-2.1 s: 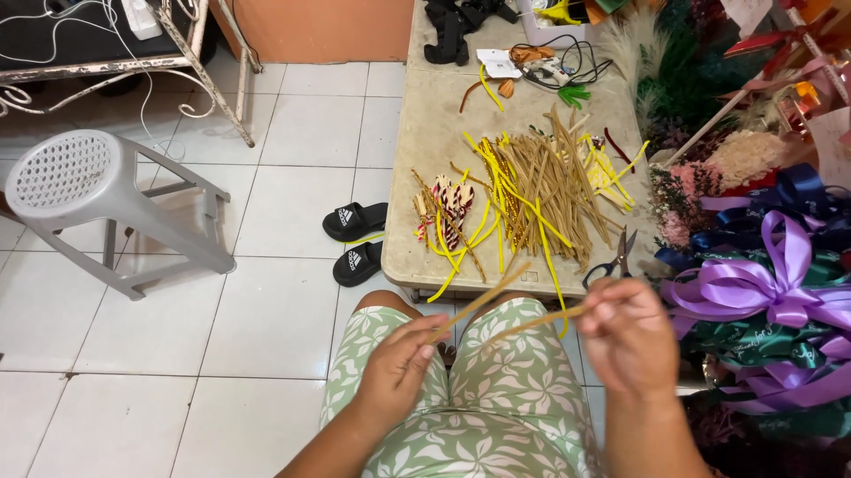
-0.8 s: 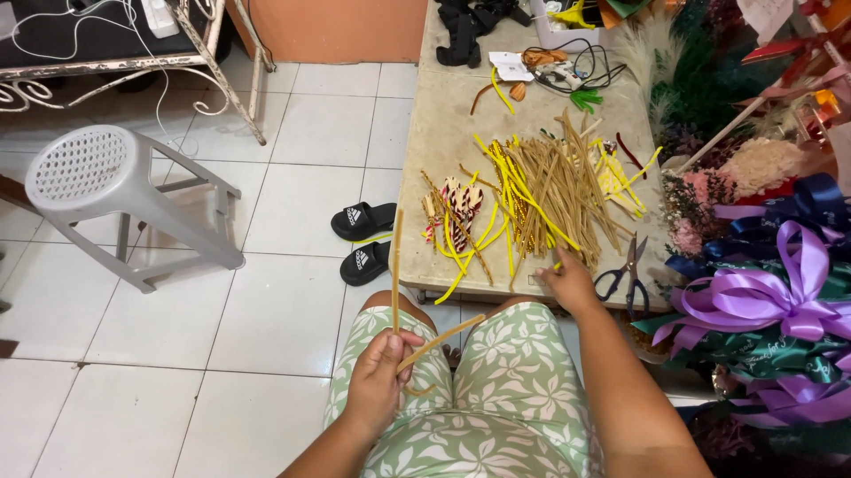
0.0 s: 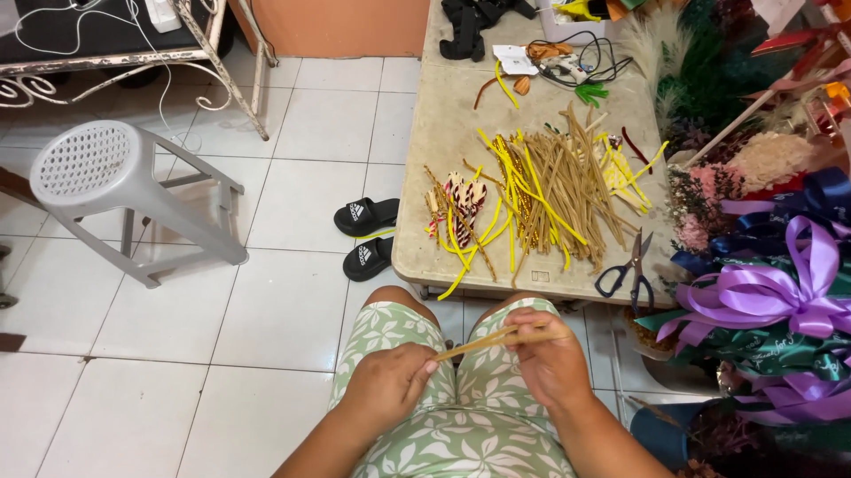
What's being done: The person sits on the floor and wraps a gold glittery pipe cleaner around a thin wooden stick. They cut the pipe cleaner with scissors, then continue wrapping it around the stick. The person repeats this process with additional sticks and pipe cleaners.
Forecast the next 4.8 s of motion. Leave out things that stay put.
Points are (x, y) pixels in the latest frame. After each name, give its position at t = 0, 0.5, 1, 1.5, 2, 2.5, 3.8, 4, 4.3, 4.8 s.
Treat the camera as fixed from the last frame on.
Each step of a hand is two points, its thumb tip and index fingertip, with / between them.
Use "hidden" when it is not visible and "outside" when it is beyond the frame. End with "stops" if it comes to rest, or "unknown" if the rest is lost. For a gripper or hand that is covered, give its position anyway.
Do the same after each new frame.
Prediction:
bunch of tan pipe cleaners: (465, 348) (442, 351) (425, 368) (417, 377) (415, 381) (416, 382) (382, 344) (379, 344) (379, 346) (383, 335)
left hand: (431, 364)/(432, 366) (407, 365)/(405, 372) (456, 359)/(455, 363) (469, 366)/(476, 351) (474, 371)/(473, 370) (476, 371)/(473, 371) (274, 276)/(298, 289) (283, 269)/(303, 281) (269, 272)/(289, 286) (266, 276)/(282, 284)
right hand: (520, 331)/(520, 326) (507, 362)/(503, 346) (490, 361)/(493, 338) (494, 361)/(492, 354) (493, 370)/(500, 362) (489, 370)/(495, 359) (474, 406)/(471, 409) (478, 412)/(460, 417) (476, 400)/(467, 400) (489, 367)/(475, 360)

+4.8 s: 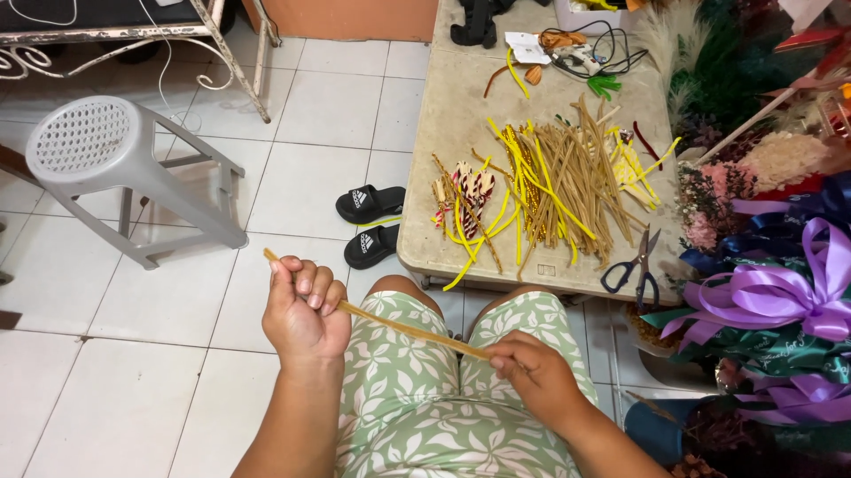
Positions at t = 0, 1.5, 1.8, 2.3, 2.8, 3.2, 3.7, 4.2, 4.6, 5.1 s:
bunch of tan pipe cleaners: (392, 324) (452, 384) (486, 388) (501, 389) (504, 389) (493, 373) (469, 345) (446, 331) (425, 315) (431, 316)
left hand: (276, 260)/(293, 269) (415, 310)/(437, 324) (477, 345)/(489, 359) (485, 343)/(500, 354) (489, 344)/(503, 360) (482, 333)/(500, 339) (394, 284)/(421, 290) (376, 273)/(406, 285) (331, 243)/(348, 253) (336, 239)/(348, 246)
right hand: (497, 360)/(483, 352) (513, 367)/(510, 360) (504, 355)/(497, 354) (501, 345)/(503, 333) (501, 348)/(500, 331) (493, 360)/(500, 316) (599, 344)/(620, 289) (476, 356)/(464, 338) (497, 353)/(484, 356) (505, 399)/(505, 374)

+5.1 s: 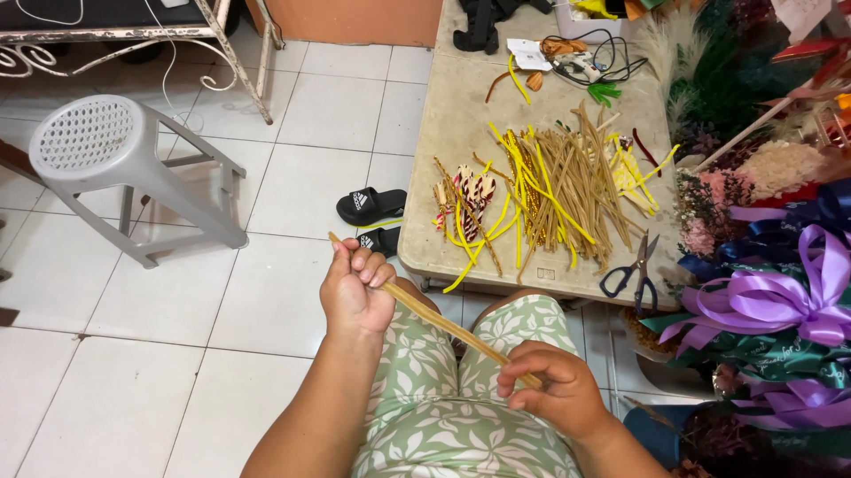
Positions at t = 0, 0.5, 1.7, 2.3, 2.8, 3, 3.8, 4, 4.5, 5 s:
bunch of tan pipe cleaners: (432, 317) (438, 329) (486, 359) (492, 338) (502, 335) (502, 335) (451, 336) (442, 341) (436, 324) (428, 324)
left hand: (338, 240)/(350, 247) (351, 243)/(364, 249) (477, 319)/(486, 339) (488, 325)/(488, 353) (495, 334)/(489, 363) (497, 334)/(490, 364) (437, 315)/(457, 327) (424, 317)/(446, 326) (405, 290)/(428, 309) (388, 292)/(415, 309)
right hand: (506, 401)/(506, 376) (513, 392)/(497, 394) (486, 338)/(493, 328) (502, 333)/(498, 327) (510, 338)/(516, 321) (507, 339)/(511, 320) (460, 375)/(452, 339) (459, 371)/(449, 354) (465, 351)/(455, 356) (461, 361)/(451, 351)

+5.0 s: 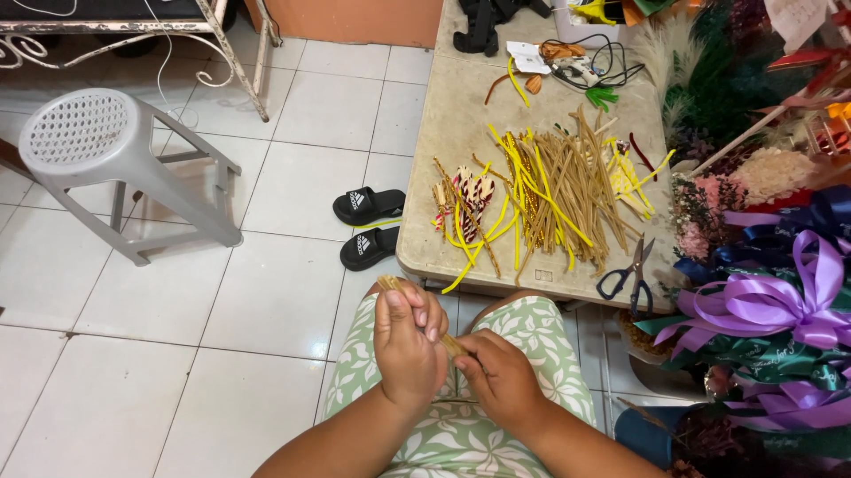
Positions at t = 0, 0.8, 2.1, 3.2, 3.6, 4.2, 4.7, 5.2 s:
bunch of tan pipe cleaners: (429, 323) (466, 356) (466, 341) (447, 303) (451, 306) (459, 328) (470, 341) (471, 343)
dark blue scissors: (633, 270) (633, 270) (622, 303) (499, 376) (502, 376) (509, 376) (513, 371) (515, 378)
left hand: (390, 291)/(417, 308) (478, 361)/(469, 296) (472, 343)/(485, 361) (450, 307)/(468, 321) (455, 311)/(449, 331) (466, 338)/(450, 345) (481, 351)/(460, 353) (474, 349)/(454, 356)
right hand: (462, 360)/(451, 350) (477, 367)/(488, 374) (614, 303)/(611, 306) (512, 367)/(474, 388) (512, 365)/(475, 393) (539, 408)/(484, 398) (556, 410)/(482, 395) (542, 416)/(495, 408)

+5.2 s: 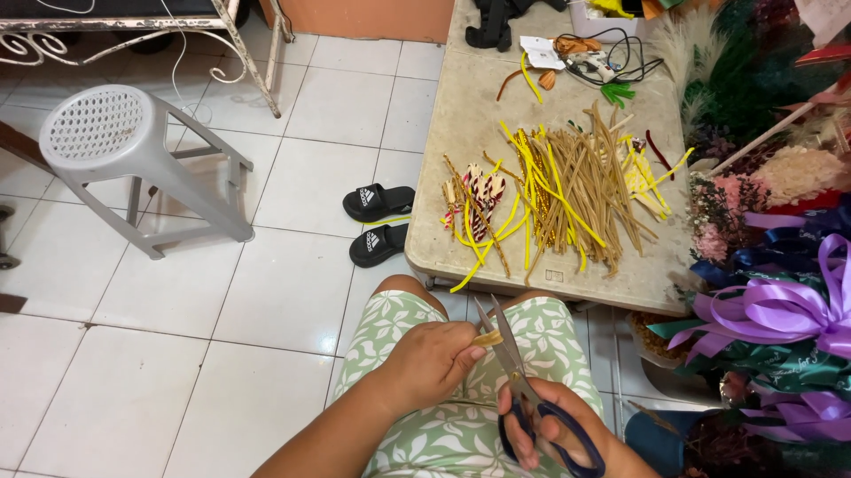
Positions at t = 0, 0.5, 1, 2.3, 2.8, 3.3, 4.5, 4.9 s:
bunch of tan pipe cleaners: (476, 343) (432, 328) (417, 323) hidden hidden hidden hidden hidden
dark blue scissors: (519, 381) (609, 302) (642, 268) (649, 261) stops
gold glittery twisted pipe cleaner: (477, 215) (477, 215) (477, 215) (477, 215) (471, 213) (497, 291) (500, 367) (488, 359)
short tan pipe cleaner: hidden hidden hidden hidden hidden (493, 290) (483, 332) (477, 344)
left hand: (479, 349)/(458, 355) (446, 332)/(457, 335) (412, 293)/(436, 305) (452, 330)/(465, 327) (451, 333)/(467, 334) (439, 307)/(451, 299) (484, 337)/(482, 331) (482, 337)/(476, 333)
right hand: (546, 420)/(499, 410) (604, 310)/(583, 290) (628, 278)/(652, 273) (540, 231)/(547, 222) (491, 253)/(490, 261) (524, 309)/(514, 299) (482, 371)/(474, 404) (505, 354)/(506, 325)

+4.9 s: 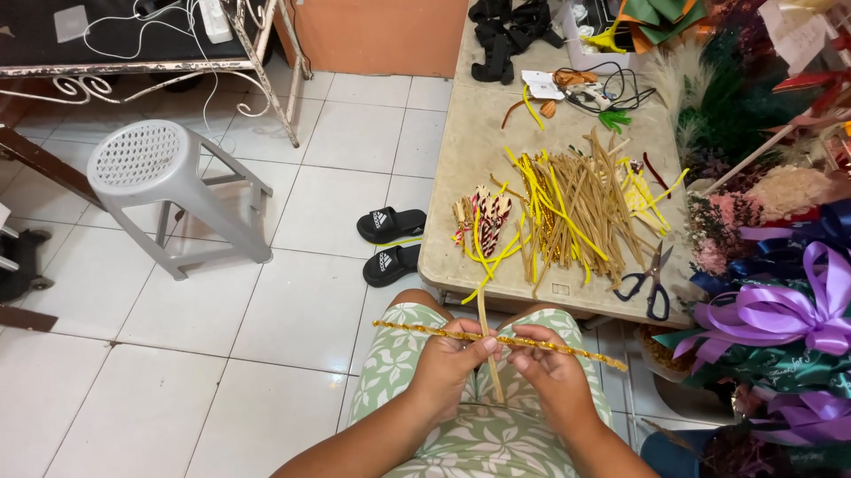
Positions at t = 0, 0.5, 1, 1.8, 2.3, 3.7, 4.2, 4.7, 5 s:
gold glittery twisted pipe cleaner: (500, 340) (519, 347) (531, 346) (533, 347) (533, 341) (528, 342) (524, 343) (538, 342) (537, 345)
short tan pipe cleaner: (489, 348) (497, 343) (504, 351) (499, 339) (505, 335) (497, 354) (496, 363) (513, 363) (520, 367)
left hand: (494, 340)/(487, 338) (497, 344)/(493, 337) (503, 350)/(501, 347) (498, 339)/(495, 333) (506, 344)/(503, 340) (495, 338)/(498, 330) (496, 339)/(496, 337) (509, 349)/(508, 340) (508, 354)/(507, 343)
right hand: (516, 358)/(515, 332) (529, 351)/(525, 342) (512, 342)/(513, 348) (508, 346)/(511, 328) (510, 333)/(512, 331) (502, 343)/(500, 342) (508, 341)/(507, 340) (519, 347)/(519, 338) (516, 349)/(514, 343)

